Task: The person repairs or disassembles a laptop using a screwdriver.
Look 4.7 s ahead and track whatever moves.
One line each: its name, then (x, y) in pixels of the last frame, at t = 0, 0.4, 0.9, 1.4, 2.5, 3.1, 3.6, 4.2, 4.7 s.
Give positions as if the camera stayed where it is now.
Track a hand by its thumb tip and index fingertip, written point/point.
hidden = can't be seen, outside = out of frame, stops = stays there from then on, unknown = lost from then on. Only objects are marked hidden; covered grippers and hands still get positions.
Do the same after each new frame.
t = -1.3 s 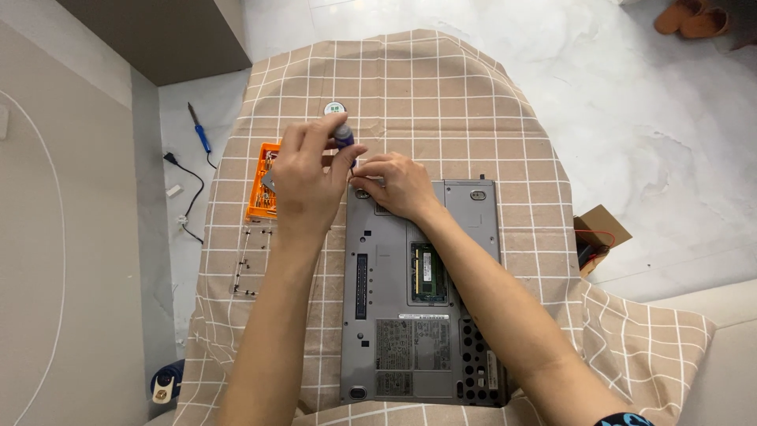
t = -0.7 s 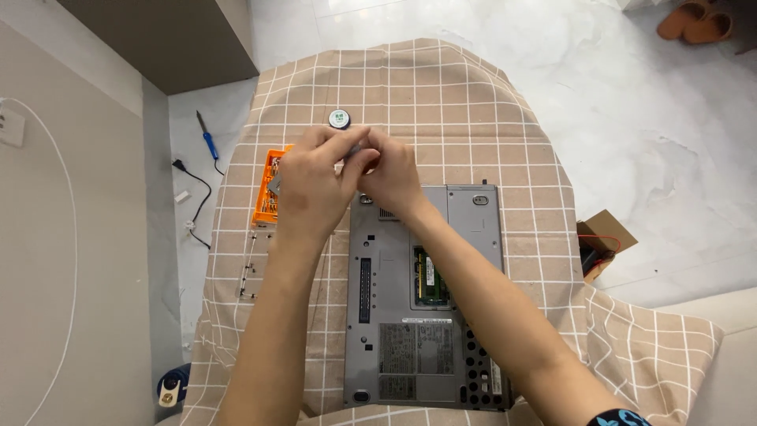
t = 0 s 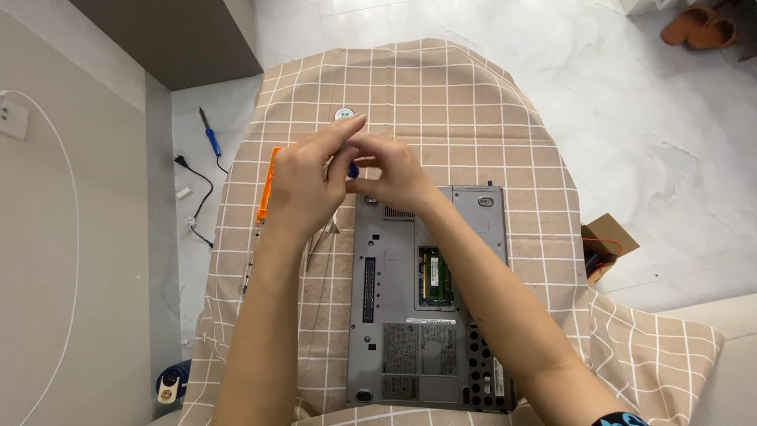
blue and grey screwdriver: (351, 168) (352, 157) (350, 155) (351, 154) (343, 159) (353, 172) (268, 341) (287, 391) (285, 332)
left hand: (351, 147)/(361, 116) (364, 151)/(362, 127) (365, 153)/(360, 129) (369, 157)/(361, 125) (348, 145)/(342, 120) (366, 166)/(352, 127) (321, 330)/(296, 307) (338, 377)/(309, 350) (331, 320)/(305, 300)
right hand: (344, 178)/(344, 146) (347, 169)/(351, 151) (351, 173)/(355, 157) (349, 174)/(356, 158) (378, 195)/(366, 165) (365, 201)/(366, 194) (380, 279)/(383, 270) (393, 327)/(411, 318) (380, 286)/(396, 281)

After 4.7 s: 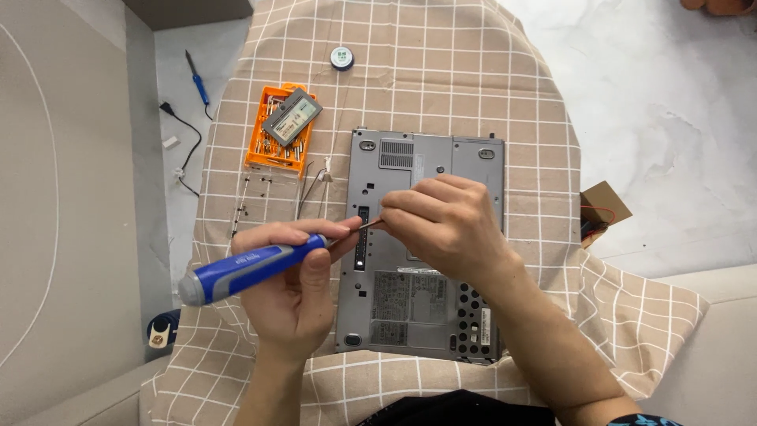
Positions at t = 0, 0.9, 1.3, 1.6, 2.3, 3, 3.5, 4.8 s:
blue and grey screwdriver: (277, 259) (231, 279) (237, 302) (267, 287) (297, 278) (319, 271) (321, 276) (324, 280)
grey laptop: (423, 241) (427, 232) (432, 193) (424, 182) (423, 197) stops
left hand: (324, 249)/(298, 229) (266, 263)/(247, 252) (268, 294)/(265, 278) (293, 277)/(289, 270) (320, 271)/(309, 266) (339, 283)/(309, 260) (325, 280)/(324, 252) (332, 300)/(327, 268)
right hand: (375, 226)/(391, 221) (358, 290)/(351, 209) (357, 229)/(354, 157) (355, 223)/(354, 168) (362, 233)/(354, 204) (339, 279)/(332, 268) (332, 287)/(323, 265) (329, 288)/(315, 268)

